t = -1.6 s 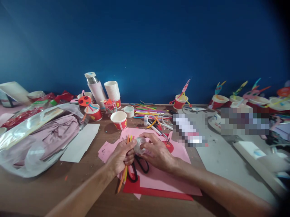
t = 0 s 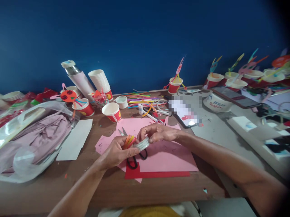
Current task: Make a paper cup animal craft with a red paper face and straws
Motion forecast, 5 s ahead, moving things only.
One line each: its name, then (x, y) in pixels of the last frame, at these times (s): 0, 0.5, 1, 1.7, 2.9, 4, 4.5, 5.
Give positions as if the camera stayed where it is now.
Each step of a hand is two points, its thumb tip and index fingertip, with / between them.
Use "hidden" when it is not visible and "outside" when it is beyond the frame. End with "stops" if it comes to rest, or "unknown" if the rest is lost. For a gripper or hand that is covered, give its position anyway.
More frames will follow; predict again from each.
clear tape roll: (143, 144) (142, 142) (138, 142) (138, 143) (139, 133) (139, 136) stops
bunch of orange and yellow straws: (126, 146) (126, 146) (122, 151) (122, 151) (123, 149) (123, 144) stops
left hand: (139, 150)/(137, 149) (139, 149)/(138, 145) (135, 143)/(133, 145) (134, 144)/(133, 146) (132, 133)/(132, 138) (136, 139)/(135, 138) stops
right hand: (149, 143)/(144, 142) (146, 142)/(143, 141) (141, 144)/(138, 141) (140, 144)/(138, 143) (140, 136)/(139, 133) (146, 133)/(141, 134) (144, 137)/(143, 134) (146, 134)/(141, 132)

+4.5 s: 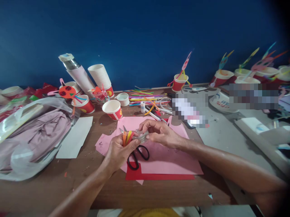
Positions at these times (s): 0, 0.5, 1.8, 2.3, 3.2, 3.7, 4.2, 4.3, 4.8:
clear tape roll: (141, 137) (142, 135) (140, 143) (140, 144) (140, 137) (139, 138) (141, 132) (140, 130) (139, 133)
bunch of orange and yellow straws: (126, 144) (125, 143) (126, 146) (127, 147) (121, 153) (122, 152) (122, 151) (121, 149) (122, 148)
left hand: (139, 140)/(137, 138) (137, 139)/(136, 137) (135, 144)/(135, 145) (137, 144)/(137, 144) (136, 143)/(133, 143) (137, 145)/(133, 143) (132, 136)/(133, 138) (132, 134)/(133, 136) (136, 138)/(135, 136)
right hand: (146, 138)/(145, 134) (149, 134)/(144, 133) (140, 146)/(141, 142) (141, 146)/(142, 143) (141, 140)/(140, 138) (140, 141)/(141, 139) (143, 135)/(142, 132) (144, 134)/(142, 130) (145, 136)/(139, 127)

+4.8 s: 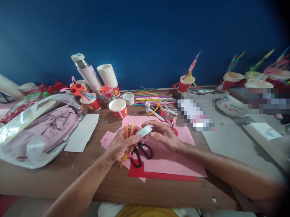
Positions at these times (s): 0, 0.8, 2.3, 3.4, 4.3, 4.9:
bunch of orange and yellow straws: (127, 144) (128, 142) (128, 137) (128, 140) (131, 140) (131, 139)
left hand: (141, 136)/(140, 134) (143, 137)/(139, 125) (147, 139)/(143, 126) (144, 137)/(142, 127) (146, 141)/(144, 126) (141, 138)/(144, 135)
right hand: (150, 134)/(144, 125) (149, 138)/(145, 123) (152, 135)/(143, 121) (153, 134)/(146, 122) (151, 135)/(145, 126) (145, 146)/(143, 123)

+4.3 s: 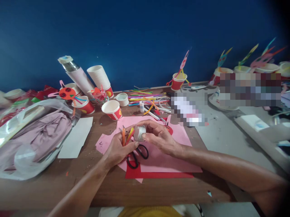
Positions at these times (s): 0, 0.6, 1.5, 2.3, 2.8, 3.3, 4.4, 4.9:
clear tape roll: (140, 133) (136, 134) (136, 138) (137, 136) (136, 137) (137, 136) (140, 134) (143, 138)
bunch of orange and yellow straws: (125, 142) (124, 142) (122, 149) (123, 150) (123, 151) (123, 151) (119, 145) (120, 146)
left hand: (140, 142)/(138, 127) (135, 140)/(138, 136) (135, 144)/(135, 142) (135, 145)/(135, 145) (135, 146)/(133, 144) (136, 141)/(136, 142) (133, 137)/(134, 133) (134, 137)/(135, 141)
right hand: (144, 136)/(137, 127) (138, 147)/(135, 124) (136, 146)/(135, 128) (136, 147)/(137, 130) (136, 146)/(138, 132) (136, 145)/(138, 132) (140, 143)/(135, 128) (143, 146)/(136, 138)

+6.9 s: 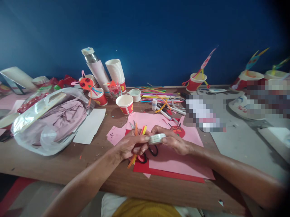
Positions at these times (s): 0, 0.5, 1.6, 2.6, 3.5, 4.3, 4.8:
clear tape roll: (157, 139) (157, 136) (154, 129) stops
bunch of orange and yellow straws: (136, 146) (137, 145) (139, 138) (141, 138) (141, 137) (138, 142) (139, 143)
left hand: (150, 138)/(151, 140) (151, 140)/(151, 143) (157, 137)/(154, 137) (157, 136)/(153, 135) (156, 137)/(153, 141) (156, 135)/(152, 140) (155, 135)/(151, 143)
right hand: (162, 141)/(155, 141) (164, 135)/(155, 137) (160, 134)/(153, 127) (160, 133)/(152, 127) (160, 133)/(152, 126) (159, 132)/(151, 125) (161, 132)/(151, 124)

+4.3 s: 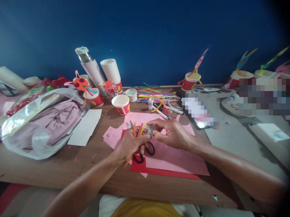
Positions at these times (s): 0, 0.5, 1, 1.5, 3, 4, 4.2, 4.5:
left hand: (152, 135)/(148, 140) (151, 134)/(147, 142) (152, 135)/(148, 140) (150, 133)/(147, 141) (143, 133)/(147, 138) (143, 125)/(147, 135) (141, 123)/(146, 134) (142, 126)/(144, 132)
right hand: (155, 132)/(147, 124) (157, 131)/(148, 124) (157, 133)/(148, 127) (159, 127)/(148, 121) (152, 132)/(151, 128) (151, 130)/(149, 130) (152, 124)/(151, 131) (152, 123)/(151, 131)

